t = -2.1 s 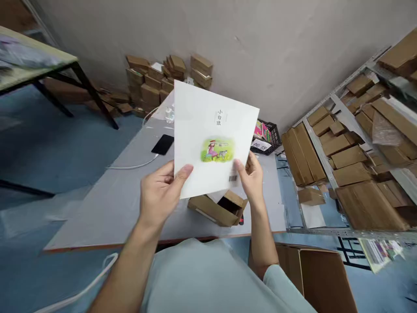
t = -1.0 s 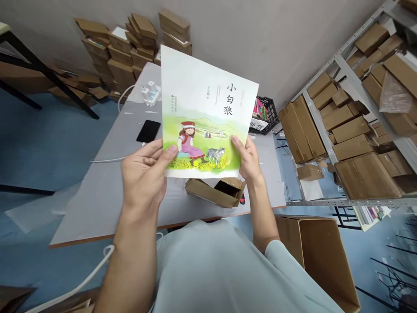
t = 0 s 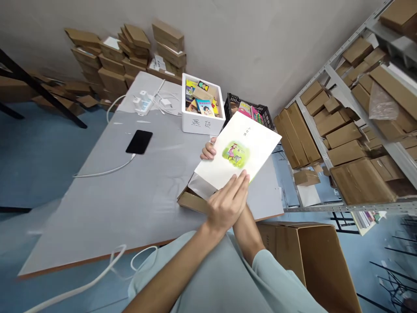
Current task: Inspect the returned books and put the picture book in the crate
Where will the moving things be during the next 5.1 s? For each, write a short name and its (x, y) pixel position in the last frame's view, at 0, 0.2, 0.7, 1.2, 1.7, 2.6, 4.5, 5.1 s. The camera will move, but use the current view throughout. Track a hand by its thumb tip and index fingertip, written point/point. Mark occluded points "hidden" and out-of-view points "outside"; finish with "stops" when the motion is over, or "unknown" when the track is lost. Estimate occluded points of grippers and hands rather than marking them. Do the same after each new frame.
white and green picture book: (238, 152) (238, 154) (214, 139) (205, 141) (205, 148) (197, 149) (191, 161) (199, 162)
left hand: (243, 187)/(254, 177) (242, 187)/(253, 174) (206, 152)/(196, 139) (205, 159)/(208, 156) (200, 152)/(200, 158) (168, 157)/(168, 148) unknown
right hand: (231, 136)/(206, 149) (235, 139)/(210, 141) (225, 149)/(223, 142) (198, 171)/(203, 157) (216, 165)/(215, 156) (232, 162)/(228, 154) (247, 162)/(241, 160) (249, 165)/(244, 162)

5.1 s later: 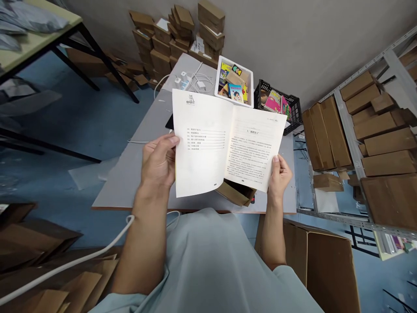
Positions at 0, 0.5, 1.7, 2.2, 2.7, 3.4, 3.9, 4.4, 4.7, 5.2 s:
white and green picture book: (228, 143) (231, 144) (232, 144) (233, 136) (241, 147) (256, 149) (261, 150) (251, 155) (245, 157) (252, 154)
left hand: (183, 138)/(178, 139) (200, 139)/(192, 141) (231, 140)/(225, 141) (251, 145)/(242, 143) (264, 147)/(256, 150) (256, 144)/(248, 153) (265, 147)/(258, 154) unknown
right hand: (276, 156)/(270, 153) (274, 156)/(268, 153) (256, 153)/(252, 148) (243, 158)/(244, 148) (274, 158)/(269, 153) (307, 161)/(301, 159) (311, 164)/(304, 161) (292, 164)/(286, 159) (284, 167)/(283, 162) (284, 162)/(276, 158)

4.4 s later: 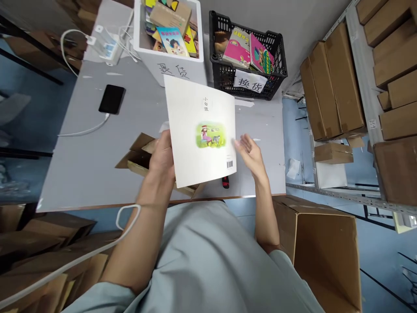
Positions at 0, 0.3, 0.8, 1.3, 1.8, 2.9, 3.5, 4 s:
white and green picture book: (212, 132) (205, 137) (211, 131) (216, 141) (240, 43) stops
small open cardboard box: (151, 163) (151, 163) (151, 163) (151, 163) (151, 163) (123, 183) (103, 181) (123, 182)
white paper slip: hidden (167, 121) (167, 121) (167, 121) (167, 121) (158, 145) outside (26, 189)
right hand: (234, 141)/(239, 133) (224, 147)/(228, 139) (218, 138)/(218, 134) (228, 149)/(230, 138) (244, 102)/(246, 104) (166, 151)/(170, 146) (154, 174)/(168, 163) (161, 186)/(170, 185)

